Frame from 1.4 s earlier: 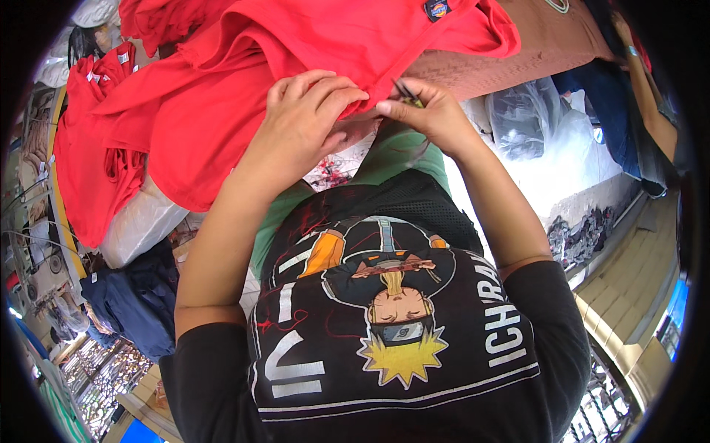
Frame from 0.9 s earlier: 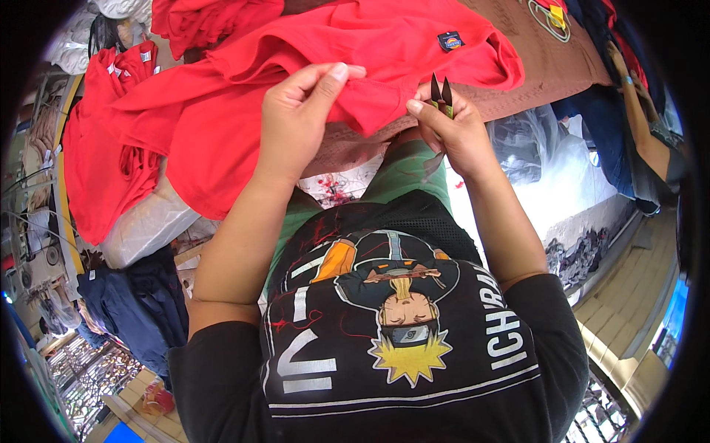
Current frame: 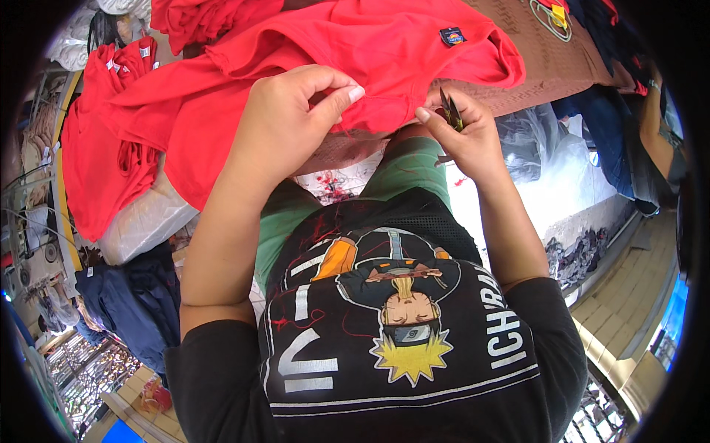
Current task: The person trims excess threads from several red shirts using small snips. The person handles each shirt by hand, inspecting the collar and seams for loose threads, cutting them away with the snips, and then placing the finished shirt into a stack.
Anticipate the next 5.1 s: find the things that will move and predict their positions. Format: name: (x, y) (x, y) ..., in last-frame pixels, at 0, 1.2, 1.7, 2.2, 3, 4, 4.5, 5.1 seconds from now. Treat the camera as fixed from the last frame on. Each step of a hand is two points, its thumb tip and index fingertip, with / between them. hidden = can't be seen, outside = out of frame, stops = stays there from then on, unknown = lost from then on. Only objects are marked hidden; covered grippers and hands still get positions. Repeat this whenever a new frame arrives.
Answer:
red t-shirt: (327, 55) (322, 62) (307, 57) (308, 59) (362, 52) (254, 82) (286, 37) (284, 41)
small thread snips: (451, 113) (414, 89) (421, 104) (412, 105) (424, 104) (401, 42) (428, 22) (423, 58)
left hand: (354, 98)/(349, 90) (367, 103)/(370, 92) (370, 92)/(365, 97) (377, 94)/(374, 99) (361, 92)/(364, 90) (360, 76)/(345, 27) (329, 67)/(345, 50) (350, 69)/(346, 50)
right hand: (420, 112)/(424, 111) (387, 93)/(388, 89) (412, 111)/(407, 98) (399, 116)/(400, 103) (408, 119)/(396, 96) (371, 53)/(370, 45) (388, 27)/(387, 21) (384, 71)/(394, 60)

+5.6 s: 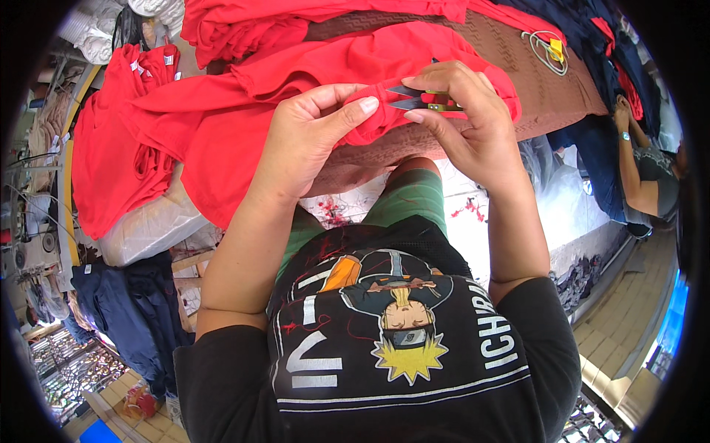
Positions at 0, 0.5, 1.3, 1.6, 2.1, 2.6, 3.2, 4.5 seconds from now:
red t-shirt: (316, 75) (313, 84) (314, 95) (332, 98) (315, 100) (304, 113) (293, 105) (298, 109)
small thread snips: (424, 100) (450, 106) (567, 59) (428, 117) (405, 130) (417, 109) (427, 122) (392, 158)
left hand: (370, 101)/(375, 90) (398, 135)/(407, 126) (290, 92)/(297, 85) (316, 105)/(320, 96) (338, 133)/(350, 109) (361, 150)/(363, 144) (327, 151)/(326, 133) (343, 142)/(348, 137)
right hand: (413, 116)/(415, 89) (429, 109)/(419, 82) (550, 55)/(548, 44) (403, 117)/(399, 112) (378, 132)/(375, 135) (392, 112)/(390, 110) (396, 122)/(395, 114) (373, 158)/(373, 149)

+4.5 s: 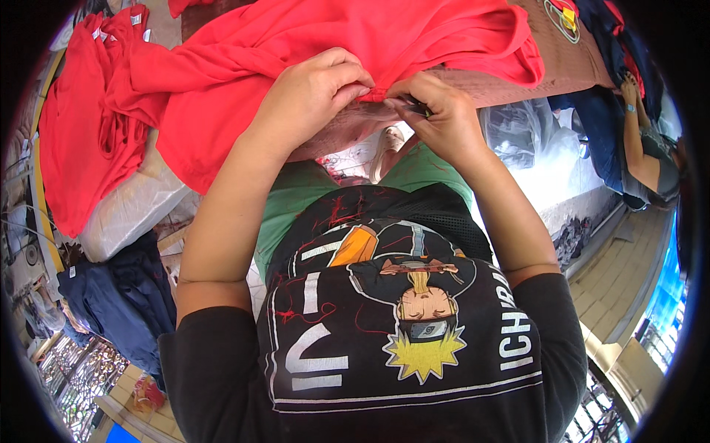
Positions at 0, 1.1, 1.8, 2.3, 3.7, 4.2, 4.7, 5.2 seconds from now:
red t-shirt: (316, 39) (317, 43) (311, 37) (247, 60) (308, 53) (305, 66) stops
small thread snips: (416, 106) (428, 99) (415, 84) (419, 73) (405, 74) (382, 97) (373, 99) (373, 112)
left hand: (357, 85)/(361, 80) (359, 77)/(358, 73) (374, 66)/(368, 62) (362, 74)/(358, 75) (343, 105)/(336, 98) (339, 131)/(340, 121) (341, 134)/(343, 126) (350, 143)/(353, 133)
right hand: (392, 105)/(393, 95) (392, 101)/(396, 95) (416, 94)/(410, 76) (413, 80)/(410, 63) (399, 85)/(395, 63) (388, 104)/(378, 88) (372, 107)/(365, 92) (385, 114)/(373, 95)

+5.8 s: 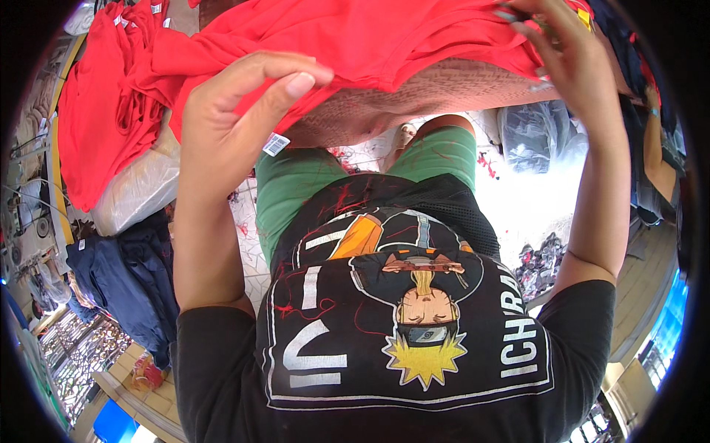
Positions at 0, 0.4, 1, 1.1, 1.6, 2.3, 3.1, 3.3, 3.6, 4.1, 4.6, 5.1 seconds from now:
red t-shirt: (338, 42) (315, 32) (339, 25) (340, 25) (333, 23) (314, 45) (314, 45) (290, 53) (302, 25) (307, 8) (309, 1) outside
small thread snips: (527, 22) (413, 97) (439, 79) (441, 76) (441, 73) (454, 57) hidden hidden hidden outside (452, 30) (480, 35)
left hand: (307, 89)/(319, 77) (362, 67)/(390, 57) (386, 69)/(386, 62) (389, 71)/(390, 64) (385, 59)/(388, 59) (330, 101)/(327, 85) (330, 114)/(327, 88) (397, 92)/(381, 60) (382, 68)/(373, 52) (359, 53)/(378, 31) (375, 38)/(379, 26) (369, 33)/(377, 21)
right hand: (513, 31)/(516, 13) (391, 102)/(393, 87) (415, 80)/(415, 74) (416, 78)/(417, 72) (423, 78)/(424, 65) (435, 61)/(438, 48) (544, 327)/(527, 322) (565, 377)/(548, 392) (501, 134)/(477, 110) outside (399, 20)/outside (433, 31)/(446, 15)

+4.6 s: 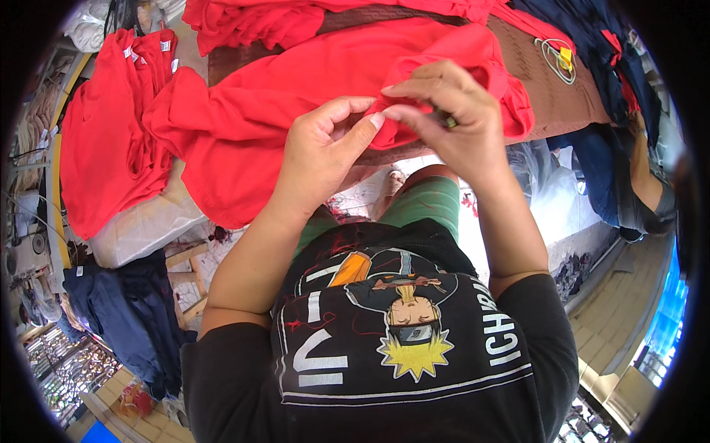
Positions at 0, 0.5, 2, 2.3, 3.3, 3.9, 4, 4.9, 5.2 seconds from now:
red t-shirt: (322, 83) (329, 84) (374, 101) (374, 101) (338, 98) (346, 80) (319, 76) (298, 110) (235, 132)
small thread snips: (444, 116) (467, 122) (573, 72) (580, 80) (465, 114) (530, 121) (501, 121) (493, 116) (462, 85)
right hand: (398, 104)/(399, 85) (427, 120)/(440, 101) (558, 72)/(568, 56) (569, 84)/(579, 72) (451, 110)/(450, 100) (504, 105)/(514, 97) (477, 116)/(488, 103) (475, 110)/(477, 106) (660, 158)/(643, 109)

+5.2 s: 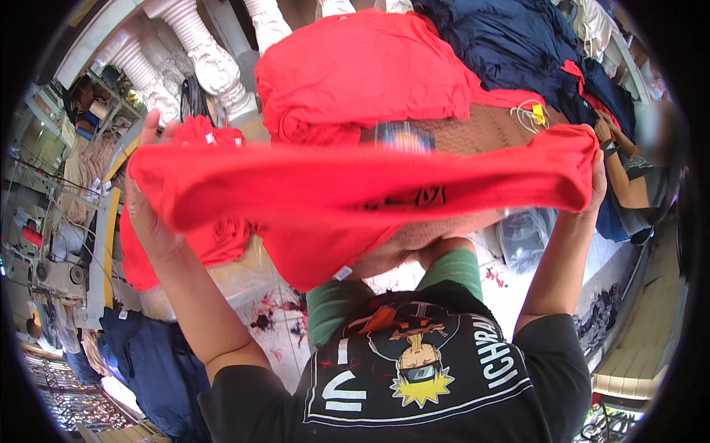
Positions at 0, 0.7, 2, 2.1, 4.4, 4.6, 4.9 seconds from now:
red t-shirt: (355, 194) (327, 164) (188, 196) stops
small thread snips: (460, 169) (406, 140) (290, 208) (305, 212) hidden hidden hidden
left hand: (143, 163)/(160, 131) (287, 153)/(286, 152) (121, 229)/(123, 226) (128, 230)/(131, 221) unknown
right hand: (591, 147)/(571, 125) (389, 135)/(394, 149) (283, 215)/(269, 206) (297, 213)/(286, 205) unknown

